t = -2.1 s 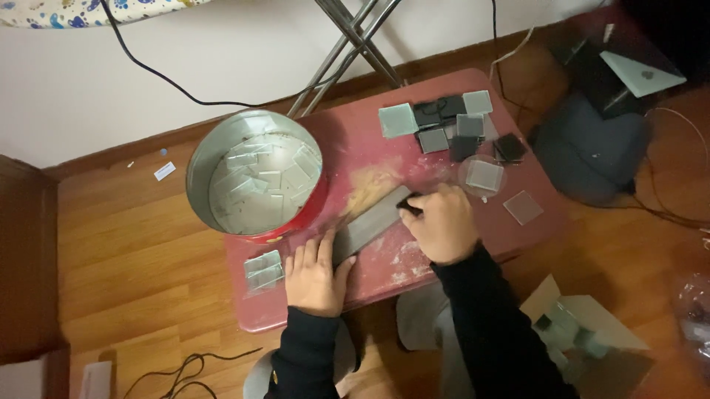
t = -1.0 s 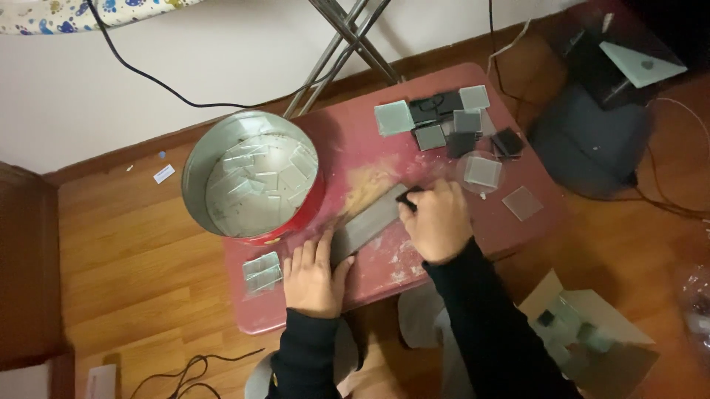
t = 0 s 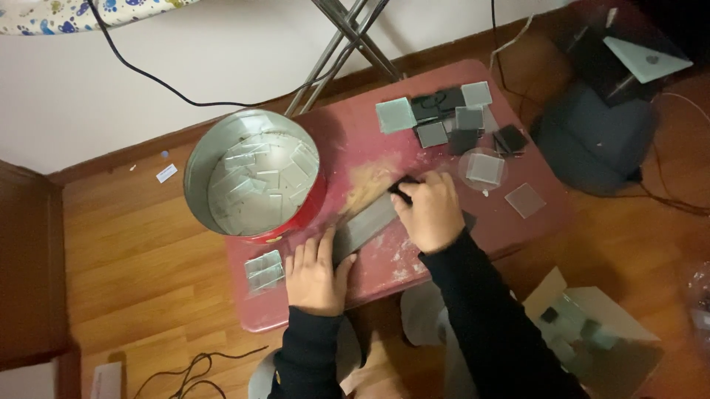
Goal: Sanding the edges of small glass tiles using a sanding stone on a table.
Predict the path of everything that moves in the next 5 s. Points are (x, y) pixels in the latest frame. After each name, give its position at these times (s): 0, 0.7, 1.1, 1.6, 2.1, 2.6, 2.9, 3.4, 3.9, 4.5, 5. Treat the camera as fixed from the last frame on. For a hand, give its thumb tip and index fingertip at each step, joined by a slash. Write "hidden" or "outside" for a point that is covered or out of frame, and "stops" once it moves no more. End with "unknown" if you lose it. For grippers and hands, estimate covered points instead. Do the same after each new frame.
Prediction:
black square glass tile: (402, 188) (402, 201) (404, 195) (406, 200) (405, 210) (413, 210) (417, 202) (409, 197) (412, 201) (407, 205) (398, 201)
right hand: (396, 201)/(400, 188) (397, 214)/(402, 202) (398, 206)/(404, 195) (400, 212)/(407, 199) (398, 223)/(405, 210) (402, 222)/(409, 207) (408, 215)/(414, 198) (400, 211)/(406, 194) (405, 214)/(411, 199) (401, 219)/(405, 205) (392, 217)/(397, 202)

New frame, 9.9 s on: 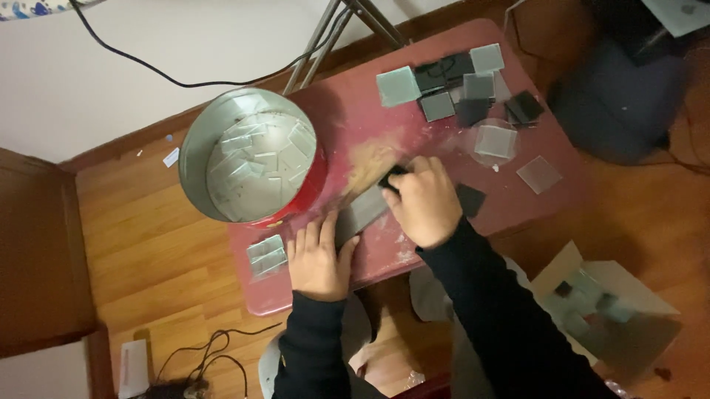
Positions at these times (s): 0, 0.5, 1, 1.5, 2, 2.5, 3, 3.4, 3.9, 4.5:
black square glass tile: (393, 178) (395, 179) (394, 187) (396, 146) (397, 158) (402, 155) (390, 167) (402, 161) stops
right hand: (389, 196)/(392, 182) (395, 198)/(398, 183) (391, 205)/(393, 191) (397, 162)/(405, 123) (413, 164)/(392, 135) (417, 159)/(393, 130) (388, 176)/(384, 142) (388, 171)/(393, 150) (408, 164)/(396, 143) (405, 167)/(405, 157)

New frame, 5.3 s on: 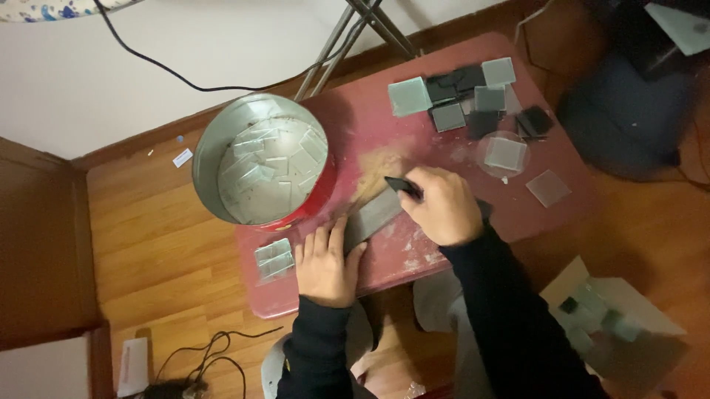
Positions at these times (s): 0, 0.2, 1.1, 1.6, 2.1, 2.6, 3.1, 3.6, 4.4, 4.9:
black square glass tile: (404, 186) (410, 187) (402, 190) (399, 191) (408, 186) (394, 196) (412, 184) (428, 173) (426, 175) (403, 189)
right hand: (398, 194)/(405, 184) (404, 193)/(411, 188) (393, 195)/(403, 192) (390, 197)/(396, 194) (399, 192)/(403, 188) (388, 201)/(391, 198) (401, 184)/(411, 189) (421, 178)/(430, 177) (415, 180)/(421, 180) (394, 193)/(396, 193)

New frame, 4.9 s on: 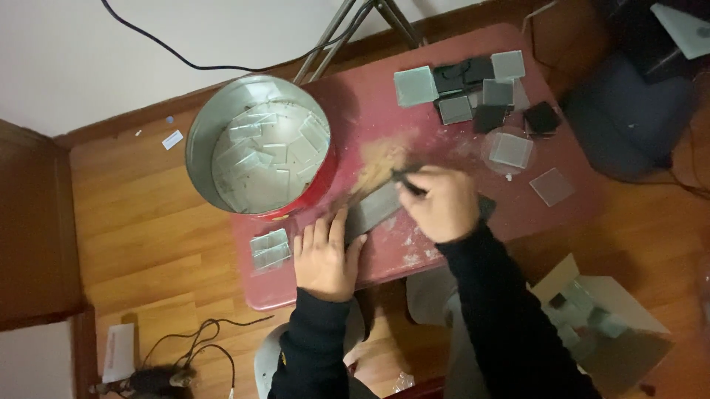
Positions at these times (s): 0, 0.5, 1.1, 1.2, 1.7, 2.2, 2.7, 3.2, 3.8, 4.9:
black square glass tile: (407, 182) (429, 170) (420, 172) (421, 173) (420, 172) (433, 160) (418, 170) (431, 164) (432, 165) (422, 174)
right hand: (397, 185)/(399, 186) (420, 175)/(420, 173) (410, 177)/(413, 174) (414, 177)/(417, 174) (411, 174)/(413, 171) (425, 164)/(430, 165) (410, 175)/(415, 173) (423, 169)/(429, 169) (426, 170)/(430, 170) (414, 178)/(419, 178)

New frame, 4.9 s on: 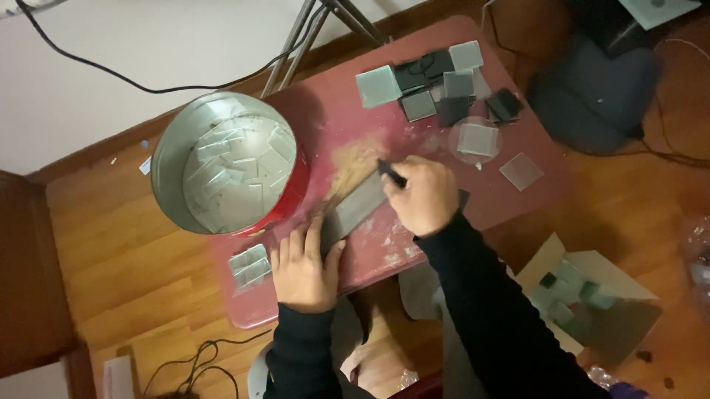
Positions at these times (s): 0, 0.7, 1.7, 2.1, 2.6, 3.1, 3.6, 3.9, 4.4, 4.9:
black square glass tile: (392, 174) (399, 172) (415, 155) (408, 153) (389, 180) (398, 164) (392, 169) (383, 174) (396, 162) (404, 159)
right hand: (384, 178)/(390, 178) (394, 176)/(402, 179) (411, 157)/(408, 158) (394, 160)/(399, 163) (381, 187)/(385, 182) (388, 174)/(393, 167) (387, 179)/(395, 173) (378, 182)/(388, 175) (391, 170)/(402, 166) (399, 165)/(411, 160)

